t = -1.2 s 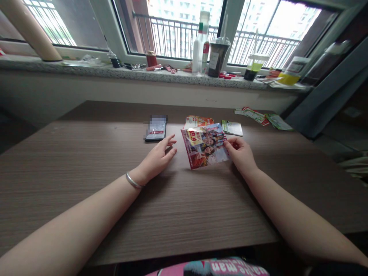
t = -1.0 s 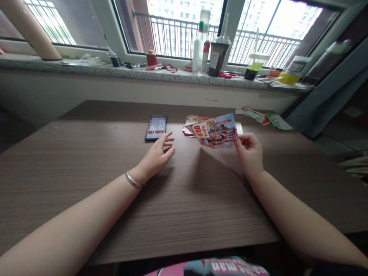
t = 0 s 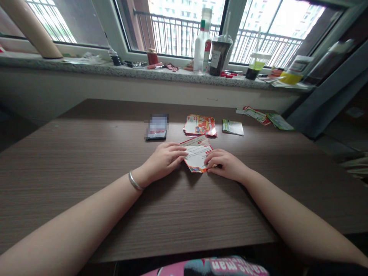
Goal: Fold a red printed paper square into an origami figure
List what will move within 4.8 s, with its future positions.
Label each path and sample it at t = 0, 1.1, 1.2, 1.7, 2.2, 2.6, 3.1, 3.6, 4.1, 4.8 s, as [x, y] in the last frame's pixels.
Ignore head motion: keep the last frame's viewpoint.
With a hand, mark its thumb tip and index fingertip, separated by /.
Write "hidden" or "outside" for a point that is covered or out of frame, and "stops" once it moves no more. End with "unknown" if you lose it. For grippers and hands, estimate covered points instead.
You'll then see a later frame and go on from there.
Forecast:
left hand: [185, 157]/[190, 156] [179, 160]/[176, 161] [178, 159]/[174, 162] [178, 157]/[173, 161] [183, 156]/[173, 162] [182, 157]/[176, 154] [187, 162]/[194, 161] [188, 166]/[198, 164] [186, 166]/[191, 165] [184, 167]/[183, 158]
right hand: [207, 171]/[208, 172] [212, 162]/[207, 163] [212, 162]/[207, 163] [211, 156]/[211, 160] [208, 157]/[207, 153] [209, 158]/[207, 152] [205, 160]/[196, 162] [205, 163]/[195, 164] [210, 165]/[204, 167] [212, 162]/[207, 161]

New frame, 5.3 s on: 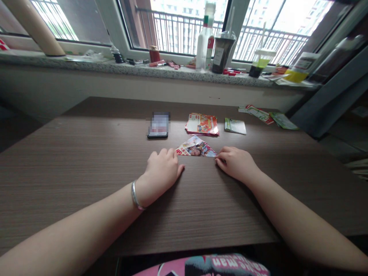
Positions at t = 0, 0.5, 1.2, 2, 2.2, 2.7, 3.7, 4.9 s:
red printed paper square: [196, 148] [196, 146] [204, 158] [200, 161] [201, 160] [195, 173] [201, 161] [197, 158]
left hand: [183, 166]/[174, 160] [185, 166]/[175, 158] [185, 162]/[185, 147] [186, 161]/[186, 147] [186, 161]/[189, 144] [195, 160]/[199, 149] [187, 155]/[189, 147] [180, 160]/[185, 155]
right hand: [217, 159]/[218, 161] [219, 155]/[222, 157] [217, 150]/[212, 151] [208, 154]/[209, 153] [211, 151]/[214, 155] [205, 160]/[210, 165] [213, 151]/[215, 154] [219, 160]/[208, 158]

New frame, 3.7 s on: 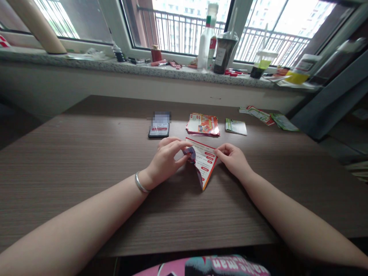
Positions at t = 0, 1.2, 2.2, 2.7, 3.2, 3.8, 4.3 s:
red printed paper square: [202, 161] [198, 158] [198, 150] stops
left hand: [188, 154]/[191, 147] [181, 160]/[186, 154] [178, 155]/[175, 158] [183, 154]/[177, 159] [183, 153]/[175, 156] [182, 155]/[178, 151] [187, 161]/[196, 160]
right hand: [214, 151]/[216, 154] [220, 160]/[209, 158] [218, 159]/[217, 161] [215, 155]/[220, 161] [211, 153]/[217, 157] [211, 155]/[212, 151] [206, 165]/[197, 163]

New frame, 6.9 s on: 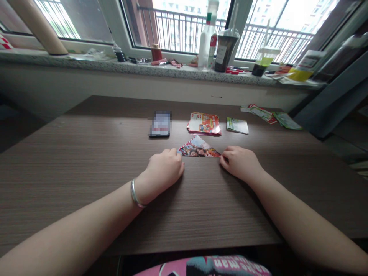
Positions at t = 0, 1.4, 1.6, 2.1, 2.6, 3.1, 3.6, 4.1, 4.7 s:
red printed paper square: [198, 148] [201, 151] [200, 155] [200, 157] [201, 160] [200, 155] [199, 151] [202, 148] [202, 148]
left hand: [182, 162]/[176, 163] [184, 159]/[179, 160] [187, 160]/[187, 156] [187, 160]/[194, 153] [186, 160]/[192, 154] [190, 161]/[186, 160] [187, 159]/[188, 155] [188, 161]/[193, 158] [189, 164]/[193, 160]
right hand: [221, 156]/[225, 161] [219, 153]/[215, 144] [219, 153]/[212, 145] [209, 159]/[209, 152] [208, 161]/[204, 150] [207, 175]/[202, 152] [210, 162]/[210, 157] [211, 159]/[211, 153] [216, 152]/[214, 152]

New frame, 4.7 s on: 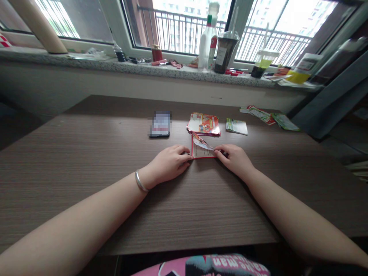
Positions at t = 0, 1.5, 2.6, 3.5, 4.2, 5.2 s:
left hand: [189, 163]/[193, 160] [191, 167]/[192, 161] [188, 162]/[190, 162] [191, 167]/[203, 162] [191, 172]/[200, 164] [191, 169]/[196, 165]
right hand: [215, 152]/[213, 152] [216, 156]/[213, 152] [212, 166]/[208, 167] [213, 157]/[212, 152] [213, 156]/[211, 150] [204, 169]/[197, 165]

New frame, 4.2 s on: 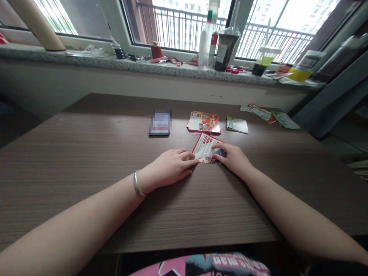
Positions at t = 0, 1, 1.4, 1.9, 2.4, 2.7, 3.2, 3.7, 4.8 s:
red printed paper square: [207, 149] [209, 146] [208, 147] [209, 149] [209, 149] [209, 150] [210, 150] [207, 153] [196, 153]
left hand: [191, 171]/[200, 163] [191, 168]/[196, 163] [190, 168]/[193, 165] [190, 168]/[191, 166] [187, 167]/[191, 167] [185, 168]/[192, 167] [185, 167]/[192, 167] [192, 173]/[192, 170] [192, 169]/[199, 165]
right hand: [213, 155]/[211, 148] [205, 168]/[197, 164] [211, 164]/[207, 165] [222, 163]/[219, 166] [224, 162]/[223, 167] [226, 162]/[226, 167] [231, 161]/[232, 165] [225, 153]/[226, 160] [210, 163]/[204, 157]

